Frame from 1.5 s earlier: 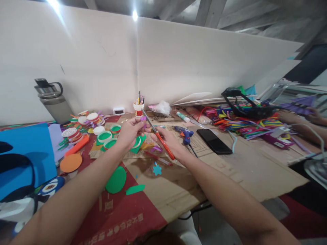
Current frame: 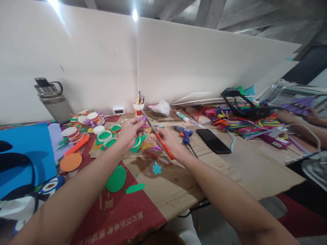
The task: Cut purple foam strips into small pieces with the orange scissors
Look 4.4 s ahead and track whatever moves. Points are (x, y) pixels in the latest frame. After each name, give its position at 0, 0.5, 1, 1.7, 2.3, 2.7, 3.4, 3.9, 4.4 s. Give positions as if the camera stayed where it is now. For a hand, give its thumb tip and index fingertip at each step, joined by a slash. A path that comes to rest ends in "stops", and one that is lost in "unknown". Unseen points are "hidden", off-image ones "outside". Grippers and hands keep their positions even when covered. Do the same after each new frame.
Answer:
orange-handled scissors: (158, 136) (161, 134) (161, 135) (163, 137) (164, 137) (164, 135) (170, 140) (181, 143) (181, 143)
small purple foam piece: (144, 120) (137, 117) (135, 118) (135, 120) (136, 120) (136, 120) (145, 122) (153, 129) (150, 127)
left hand: (148, 119)/(146, 122) (141, 116)/(137, 121) (140, 117)/(137, 122) (140, 120)/(137, 123) (141, 119)/(137, 124) (138, 121)/(137, 123) (144, 123)/(147, 123) (155, 132)/(157, 133) (152, 130)/(152, 129)
right hand: (149, 136)/(149, 136) (152, 134)/(158, 138) (154, 139)/(160, 142) (154, 140)/(162, 144) (154, 141)/(165, 144) (155, 139)/(164, 143) (174, 142)/(174, 140) (158, 130)/(157, 130) (164, 126)/(162, 126)

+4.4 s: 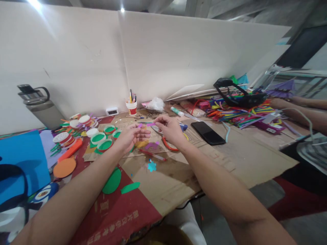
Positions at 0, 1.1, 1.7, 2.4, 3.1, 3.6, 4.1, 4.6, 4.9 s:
small purple foam piece: (141, 126) (138, 124) (135, 122) (139, 125) (137, 122) (149, 132) (148, 131) (147, 130) (147, 128)
purple foam strip: (154, 145) hidden hidden (154, 143) (153, 128) (151, 133) stops
left hand: (144, 129)/(143, 128) (138, 125)/(141, 125) (137, 124)/(138, 123) (140, 127)/(143, 126) (139, 124)/(141, 123) (153, 136)/(154, 133) (149, 134)/(151, 135) (149, 131)/(153, 125) (149, 129)/(148, 129)
right hand: (155, 124)/(154, 124) (152, 143)/(150, 144) (152, 140)/(153, 142) (154, 142)/(155, 143) (155, 126)/(152, 126) (152, 132)/(151, 127) (151, 127)/(148, 127) stops

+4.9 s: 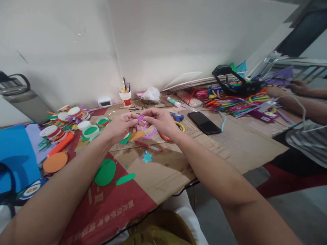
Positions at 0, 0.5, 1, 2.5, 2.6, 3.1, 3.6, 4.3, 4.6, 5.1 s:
orange-handled scissors: (165, 132) (165, 132) (165, 132) (165, 132) (165, 132) (165, 132) (165, 132) (165, 132) (165, 132) (157, 126)
small purple foam piece: (140, 119) (136, 116) (136, 115) (139, 117) (141, 118) (143, 123) (141, 122) (141, 120) (134, 116) (129, 109)
purple foam strip: (144, 123) (143, 117) (142, 118) (143, 118) (142, 119) (143, 125) (142, 125) (143, 123) (137, 119) (131, 112)
left hand: (142, 120)/(141, 120) (137, 118)/(136, 116) (136, 118)/(136, 115) (143, 120)/(139, 119) (144, 121)/(141, 120) (145, 121)/(144, 123) (145, 126)/(143, 126) (146, 124)/(143, 124) (139, 118)/(137, 118) (132, 110)/(131, 111)
right hand: (142, 118)/(140, 116) (146, 115)/(147, 113) (146, 117)/(146, 115) (145, 116)/(145, 118) (144, 116)/(145, 117) (143, 118)/(146, 122) (142, 121)/(142, 122) (143, 118)/(142, 117) (152, 116)/(152, 116) (165, 128)/(164, 125)

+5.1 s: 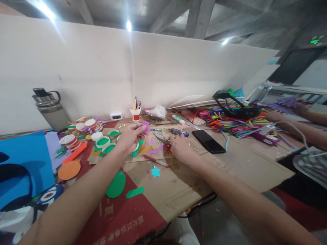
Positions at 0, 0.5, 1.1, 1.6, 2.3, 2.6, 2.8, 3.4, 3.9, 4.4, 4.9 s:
orange-handled scissors: (168, 142) (157, 137) (153, 142) (153, 143) (155, 146) (162, 141) (165, 139) (170, 148) stops
small purple foam piece: (145, 125) (136, 118) (138, 121) (138, 122) (140, 122) (141, 122) (141, 123) (145, 126) (147, 128) stops
purple foam strip: (147, 127) (139, 121) (141, 124) (141, 124) (143, 125) (144, 125) (144, 126) (148, 128) (151, 129) (152, 130) (153, 131)
left hand: (149, 126)/(146, 126) (139, 119)/(136, 121) (142, 121)/(140, 125) (142, 122)/(140, 125) (144, 122)/(142, 125) (145, 122)/(143, 125) (145, 123)/(143, 126) (149, 127)/(146, 128) (153, 131)/(150, 131) stops
right hand: (174, 144)/(172, 140) (155, 141)/(154, 135) (149, 144)/(154, 149) (149, 145)/(152, 149) (151, 146)/(153, 151) unknown

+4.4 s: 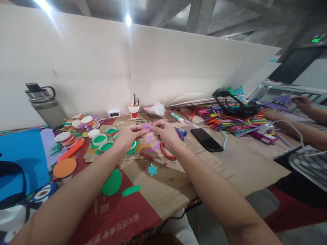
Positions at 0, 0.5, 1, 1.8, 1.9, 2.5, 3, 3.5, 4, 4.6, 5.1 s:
purple foam strip: (150, 128) (150, 129) (150, 131) (144, 149) (139, 161) (135, 170) stops
left hand: (150, 131)/(147, 131) (150, 131)/(146, 130) (152, 134)/(150, 133) (145, 133)/(142, 133) (142, 127)/(139, 129) (138, 125)/(137, 129) (138, 126)/(137, 128) (139, 127)/(138, 128) (139, 126)/(138, 128) (133, 116)/(132, 118) (131, 110)/(130, 113)
right hand: (150, 127)/(152, 128) (150, 128)/(152, 129) (149, 130)/(151, 131) (144, 144)/(144, 146) (139, 155)/(139, 155) (143, 144)/(141, 147) (161, 138)/(158, 138) (161, 144)/(157, 144) stops

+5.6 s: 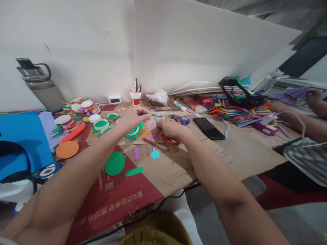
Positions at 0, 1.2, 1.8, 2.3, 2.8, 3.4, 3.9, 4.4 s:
purple foam strip: hidden (157, 118) (152, 119) (147, 131) (137, 153) stops
left hand: (151, 115)/(150, 117) (155, 136)/(154, 137) (154, 121)/(154, 120) (142, 107)/(141, 106) (143, 113)/(144, 112) (135, 107)/(134, 108) (136, 108)/(134, 108) (149, 116)/(148, 118)
right hand: (163, 132)/(160, 131) (156, 119)/(158, 117) (152, 118)/(153, 115) (147, 132)/(144, 127) (138, 151)/(133, 150) (154, 125)/(152, 122) (153, 128)/(152, 131) (156, 116)/(152, 119)

